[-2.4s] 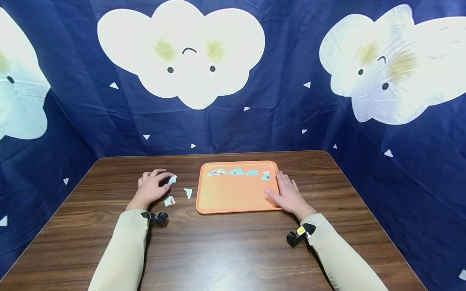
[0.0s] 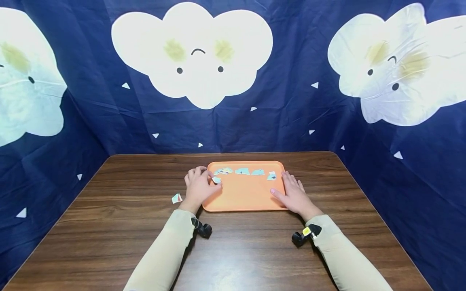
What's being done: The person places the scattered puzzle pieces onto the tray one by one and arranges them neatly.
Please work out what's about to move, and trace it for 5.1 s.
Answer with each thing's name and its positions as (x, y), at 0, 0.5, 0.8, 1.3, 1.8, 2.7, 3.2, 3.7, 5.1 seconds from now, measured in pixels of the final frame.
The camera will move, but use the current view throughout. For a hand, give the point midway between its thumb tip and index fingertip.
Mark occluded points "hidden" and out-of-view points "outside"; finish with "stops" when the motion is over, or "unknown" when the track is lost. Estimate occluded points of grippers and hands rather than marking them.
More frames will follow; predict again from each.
light blue puzzle piece: (216, 180) (223, 181) (227, 181) stops
blue and white puzzle piece with red mark: (177, 199) (177, 199) (177, 199) (177, 199) (177, 199) (176, 197) (177, 197) (182, 191) (232, 180)
left hand: (211, 183) (216, 185) (219, 184) (218, 184) (207, 177) (175, 194) (172, 198) (176, 192) (228, 181)

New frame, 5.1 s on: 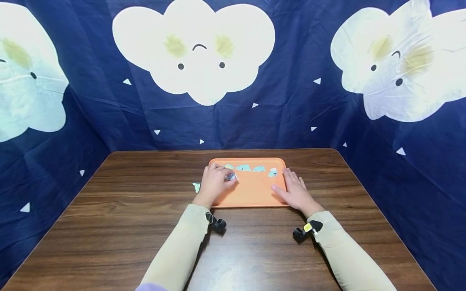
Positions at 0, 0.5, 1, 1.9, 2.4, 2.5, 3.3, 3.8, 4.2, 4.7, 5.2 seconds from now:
blue and white puzzle piece with red mark: (233, 177) (243, 176) stops
light blue triangular puzzle piece: (197, 187) (197, 187) (197, 187) (197, 187) (197, 187) (197, 187) (197, 187) (197, 186) (198, 185) (198, 182) (202, 179)
left hand: (229, 178) (239, 179) (239, 180) (239, 179) (217, 173) (209, 173) (187, 186) (187, 189) (186, 188) (185, 184) (190, 180)

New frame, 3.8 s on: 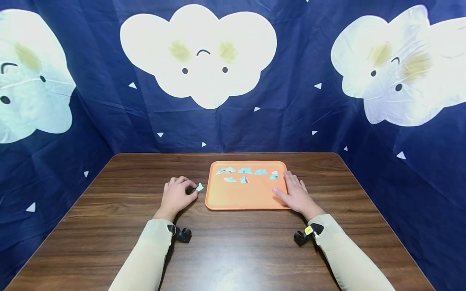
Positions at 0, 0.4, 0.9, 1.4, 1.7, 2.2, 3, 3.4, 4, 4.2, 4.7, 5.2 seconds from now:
light blue triangular puzzle piece: (199, 188) (200, 187) (200, 184) (204, 181) (210, 178) (229, 175) (257, 178) (261, 179) stops
left hand: (190, 191) (188, 190) (187, 185) (192, 182) (199, 178) (218, 174) (248, 176) (253, 179) (253, 179) (249, 179) (240, 182) (237, 182)

